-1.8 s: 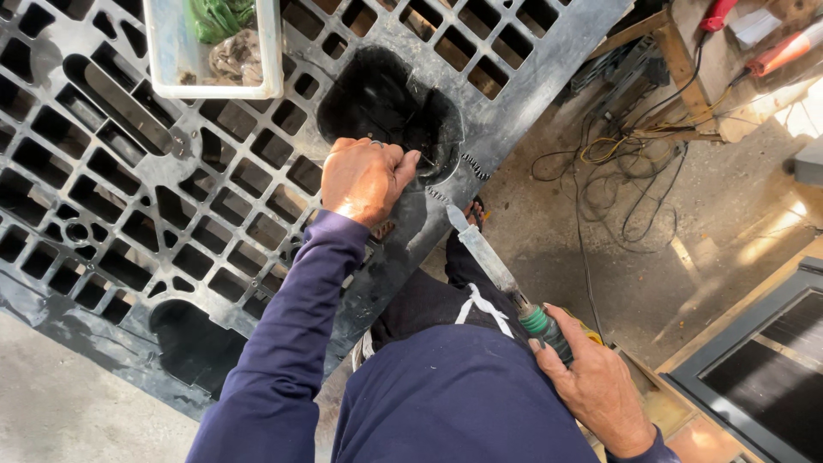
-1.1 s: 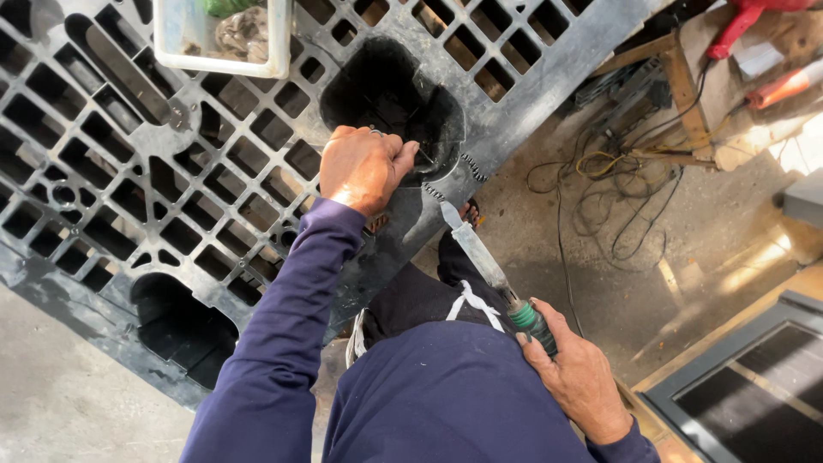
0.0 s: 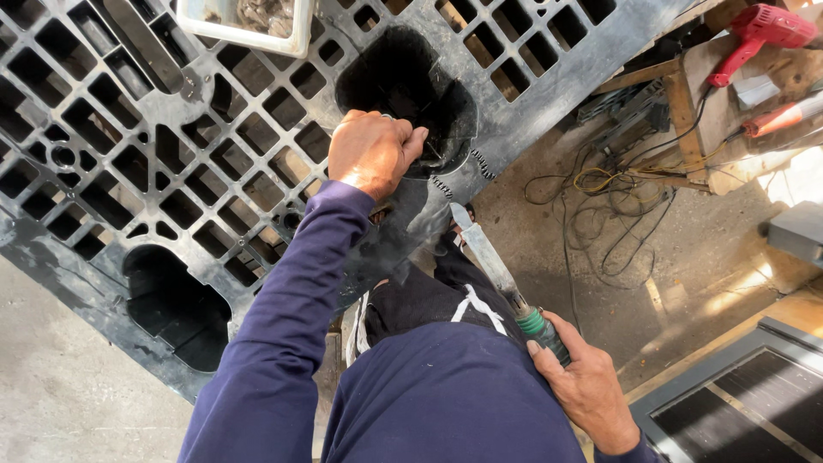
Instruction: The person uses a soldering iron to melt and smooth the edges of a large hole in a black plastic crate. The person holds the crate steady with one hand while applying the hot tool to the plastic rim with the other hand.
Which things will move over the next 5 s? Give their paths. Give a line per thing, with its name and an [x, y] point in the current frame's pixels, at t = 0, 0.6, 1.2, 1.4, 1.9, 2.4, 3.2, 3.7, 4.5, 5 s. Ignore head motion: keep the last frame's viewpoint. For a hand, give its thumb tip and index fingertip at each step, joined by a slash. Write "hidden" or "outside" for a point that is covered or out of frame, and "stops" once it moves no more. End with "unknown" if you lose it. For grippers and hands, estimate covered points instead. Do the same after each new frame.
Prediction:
soldering iron with green handle: [513, 296] [506, 291] [502, 291] [501, 291] [509, 297] [506, 299] [509, 295] [508, 292] [552, 275] [526, 275]
left hand: [426, 130]/[398, 151] [426, 131]/[398, 152] [425, 131]/[398, 151] [425, 131]/[396, 151] [423, 127]/[398, 145] [424, 127]/[400, 146] [421, 127]/[395, 145] [413, 143]/[414, 119] [449, 222]/[391, 162] [445, 219]/[390, 161]
right hand: [531, 345]/[541, 314] [520, 341]/[542, 307] [521, 343]/[537, 305] [516, 340]/[535, 306] [525, 348]/[539, 315] [522, 349]/[537, 319] [526, 349]/[546, 308] [529, 345]/[546, 306] [576, 318]/[577, 288] [556, 322]/[560, 288]

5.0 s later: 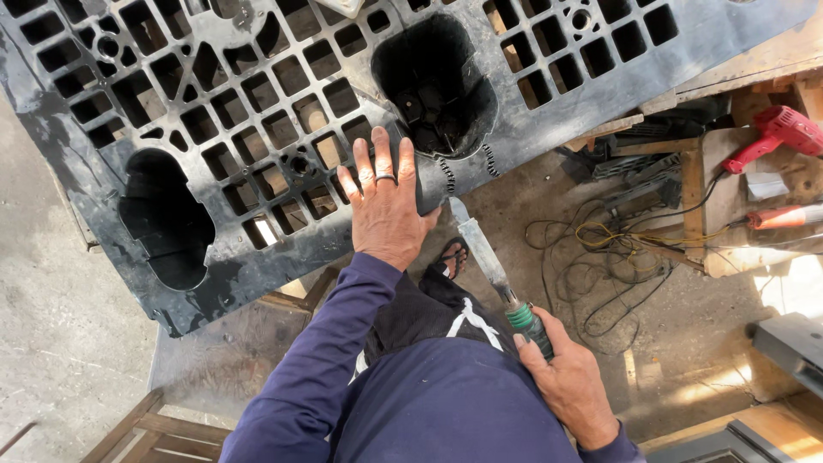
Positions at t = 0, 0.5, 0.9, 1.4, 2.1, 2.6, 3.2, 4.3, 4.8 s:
right hand: [519, 338]/[533, 308] [512, 339]/[531, 310] [508, 338]/[526, 309] [510, 336]/[527, 307] [517, 345]/[533, 319] [516, 347]/[530, 320] [507, 346]/[527, 319] [504, 340]/[522, 312] [515, 349]/[526, 324]

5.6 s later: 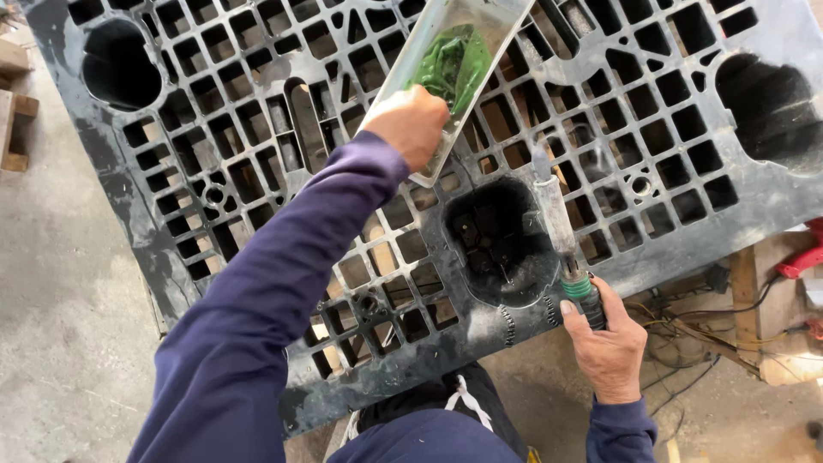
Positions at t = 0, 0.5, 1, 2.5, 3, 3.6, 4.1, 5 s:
soldering iron with green handle: [567, 257] [572, 253] [572, 263] [662, 418] [678, 425] [619, 398] [578, 390] [573, 412]
grey-brown rag: hidden [417, 102] [408, 71] [546, 267] [541, 325] [521, 137] [510, 158] [385, 104]
left hand: [433, 119]/[428, 125] [420, 105]/[430, 86] [427, 95]/[426, 83] [543, 328]/[555, 314] [541, 366]/[561, 354] [521, 168]/[522, 152] [504, 163]/[511, 145] [562, 237]/[577, 181]
right hand: [567, 304]/[589, 278] [570, 298]/[590, 275] [571, 304]/[585, 281] outside/[639, 438] outside/[642, 440] [583, 455]/[602, 431] [568, 460]/[596, 426] outside/[604, 436]

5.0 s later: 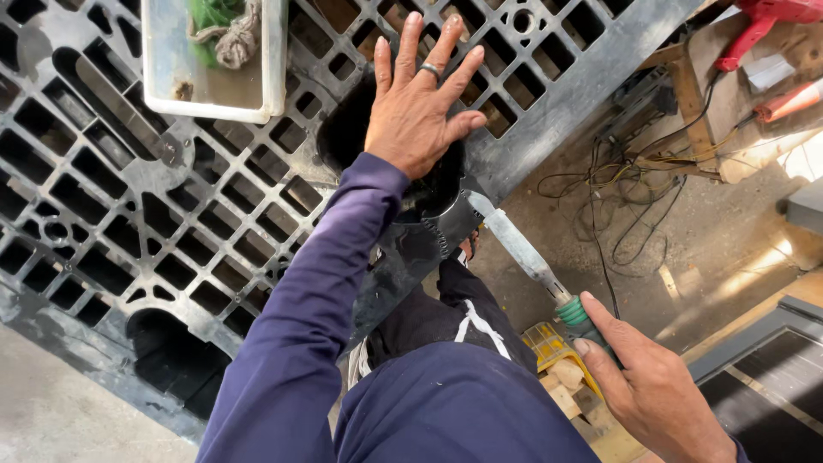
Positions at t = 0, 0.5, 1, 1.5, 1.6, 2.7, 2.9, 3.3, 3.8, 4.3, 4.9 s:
soldering iron with green handle: [553, 286] [561, 280] [558, 259] [554, 244] [554, 247] [566, 261] [565, 262] [563, 254] [562, 253] [565, 266] [565, 265]
left hand: [484, 123]/[478, 55] [456, 127]/[461, 71] [398, 145]/[379, 74] [382, 147]/[369, 82] stops
right hand: [583, 352]/[586, 293] [594, 339]/[594, 286] [602, 315]/[593, 258] [606, 292]/[589, 232] [606, 293]/[588, 232] [613, 307]/[595, 246] [614, 308]/[596, 246] [611, 299]/[594, 237] [617, 301]/[601, 244] [614, 309]/[595, 250] [616, 310]/[597, 249]

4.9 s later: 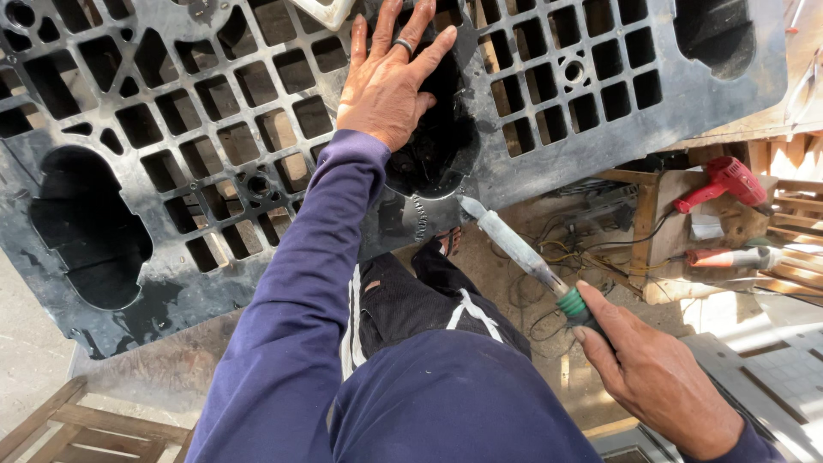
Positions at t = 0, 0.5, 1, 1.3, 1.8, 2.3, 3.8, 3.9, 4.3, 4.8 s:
soldering iron with green handle: [550, 280] [550, 277] [546, 269] [550, 277] [552, 267] [548, 281] [532, 294] [529, 298] [526, 310] [530, 308]
left hand: [431, 99]/[455, 31] [429, 98]/[453, 27] [429, 96]/[455, 24] [425, 102]/[452, 28] [428, 106]/[452, 31] [425, 102]/[450, 26] [441, 105]/[460, 16] stops
right hand: [580, 337]/[584, 278] [576, 328]/[579, 271] [581, 321]/[584, 265] [586, 329]/[583, 272] [589, 330]/[587, 274] [581, 335]/[580, 277] [537, 351]/[559, 304] [537, 355]/[555, 309] [534, 374]/[556, 318] [533, 367]/[561, 314]

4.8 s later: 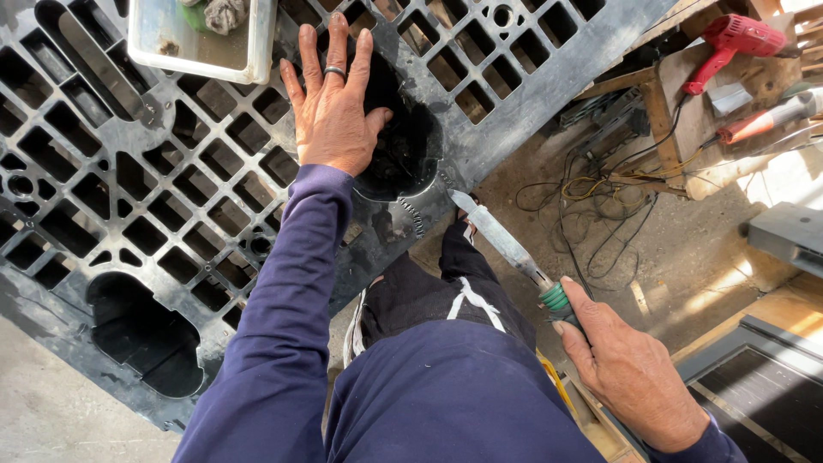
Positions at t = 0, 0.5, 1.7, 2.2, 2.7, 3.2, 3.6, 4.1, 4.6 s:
soldering iron with green handle: [536, 275] [539, 270] [534, 287] [537, 272] [542, 259] [577, 246] [592, 226] [584, 202] [601, 182]
left hand: [388, 116]/[368, 33] [386, 116]/[369, 34] [388, 118]/[369, 33] [388, 115]/[370, 47] [448, 266]/[397, 195] [452, 264]/[407, 194] [461, 263]/[412, 191] [467, 264]/[411, 188] [466, 189]/[412, 148]
right hand: [557, 331]/[567, 272] [562, 328]/[571, 271] [559, 333]/[562, 280] [568, 333]/[571, 278] [576, 318]/[575, 255] [626, 293]/[608, 233] [645, 263]/[616, 204] [652, 234]/[623, 184] [656, 231]/[632, 190]

